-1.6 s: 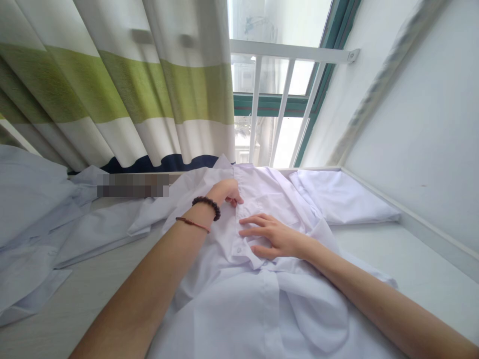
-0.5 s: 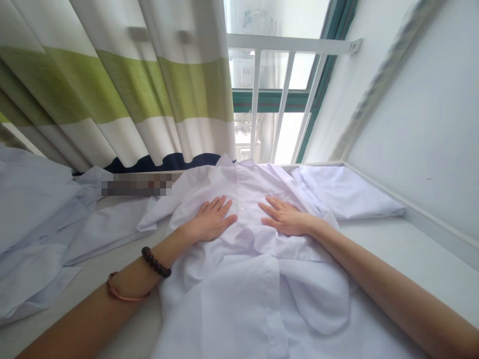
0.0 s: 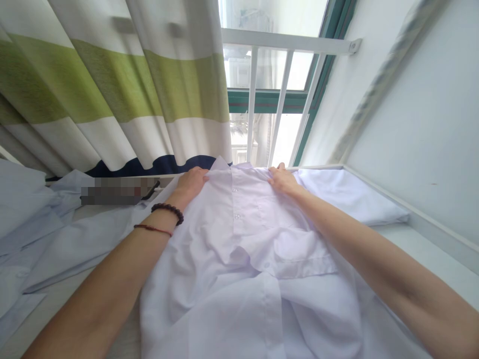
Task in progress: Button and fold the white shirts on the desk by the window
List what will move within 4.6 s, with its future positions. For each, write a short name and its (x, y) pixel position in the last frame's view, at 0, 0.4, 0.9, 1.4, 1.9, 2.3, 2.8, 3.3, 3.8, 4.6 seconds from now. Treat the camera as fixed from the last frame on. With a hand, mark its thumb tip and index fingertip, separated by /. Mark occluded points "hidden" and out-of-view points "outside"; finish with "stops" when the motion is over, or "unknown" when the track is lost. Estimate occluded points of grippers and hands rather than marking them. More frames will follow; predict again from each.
white button-up shirt: (251, 254) (248, 234) (249, 246) (253, 251) (258, 254) (256, 255) (257, 265) (258, 257) (253, 246) (260, 245)
left hand: (208, 177)/(208, 171) (205, 154)/(206, 154) (226, 200)/(225, 191) unknown
right hand: (270, 178)/(269, 170) (285, 150)/(284, 147) (246, 206)/(250, 191) (243, 219)/(242, 201) (246, 227)/(244, 207) (254, 228)/(252, 211) (289, 276)/(265, 220) (273, 215)/(274, 204) (262, 205)/(270, 193) (297, 237)/(287, 219)

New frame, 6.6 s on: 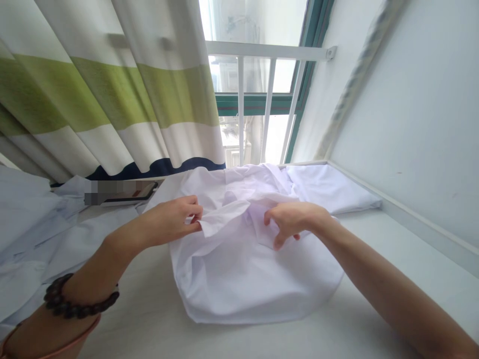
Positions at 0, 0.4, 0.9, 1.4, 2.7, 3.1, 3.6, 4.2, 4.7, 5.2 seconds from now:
left hand: (203, 222)/(191, 228) (211, 229)/(205, 229) (216, 229)/(202, 236) (210, 237)/(198, 243) (215, 299)/(220, 295) (245, 306)/(242, 309) (245, 254)/(246, 221) (238, 240)/(238, 206) (236, 241)/(238, 213) (236, 239)/(235, 235)
right hand: (277, 253)/(266, 229) (275, 223)/(276, 225) (275, 197)/(276, 196) (263, 248)/(250, 240) (296, 285)/(290, 286) (325, 322)/(314, 309) (293, 225)/(276, 202) (270, 191)/(270, 181) (289, 250)/(274, 232) (269, 236)/(270, 237)

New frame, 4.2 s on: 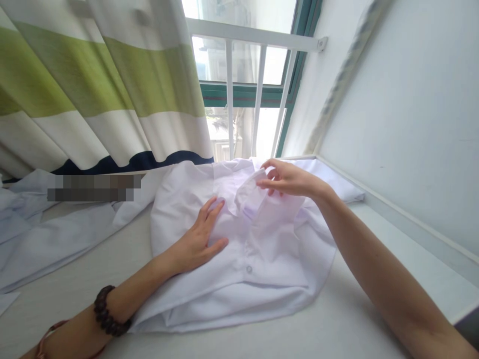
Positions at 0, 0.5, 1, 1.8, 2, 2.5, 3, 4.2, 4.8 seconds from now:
white button-up shirt: (241, 237) (239, 236) (237, 240) (236, 239) (236, 239) (237, 240) (237, 240) (236, 240) (233, 244)
left hand: (224, 237)/(224, 202) (223, 238)/(225, 209) (222, 237)/(221, 232) (218, 232)/(220, 234) (218, 234)/(225, 233) (216, 232)/(225, 218) (216, 233)/(226, 219) (215, 293)/(227, 283) (217, 287)/(216, 283)
right hand: (257, 186)/(258, 175) (276, 245)/(262, 227) (256, 232)/(257, 233) (295, 155)/(291, 141) (307, 159)/(299, 161) (263, 208)/(258, 193) (259, 219)/(245, 196) (272, 282)/(277, 262) (270, 283)/(282, 271)

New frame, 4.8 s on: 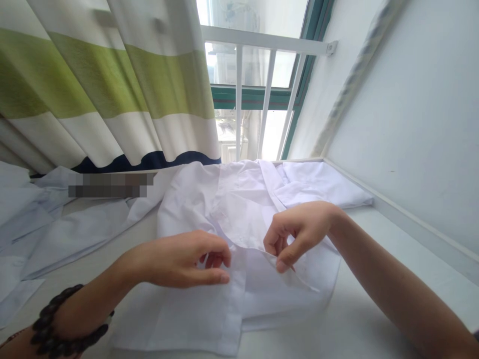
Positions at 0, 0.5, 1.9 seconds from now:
left hand: (227, 282)/(226, 278) (215, 247)/(213, 243) (201, 189)/(199, 192)
right hand: (280, 280)/(291, 269) (262, 257)/(255, 256) (267, 191)/(255, 192)

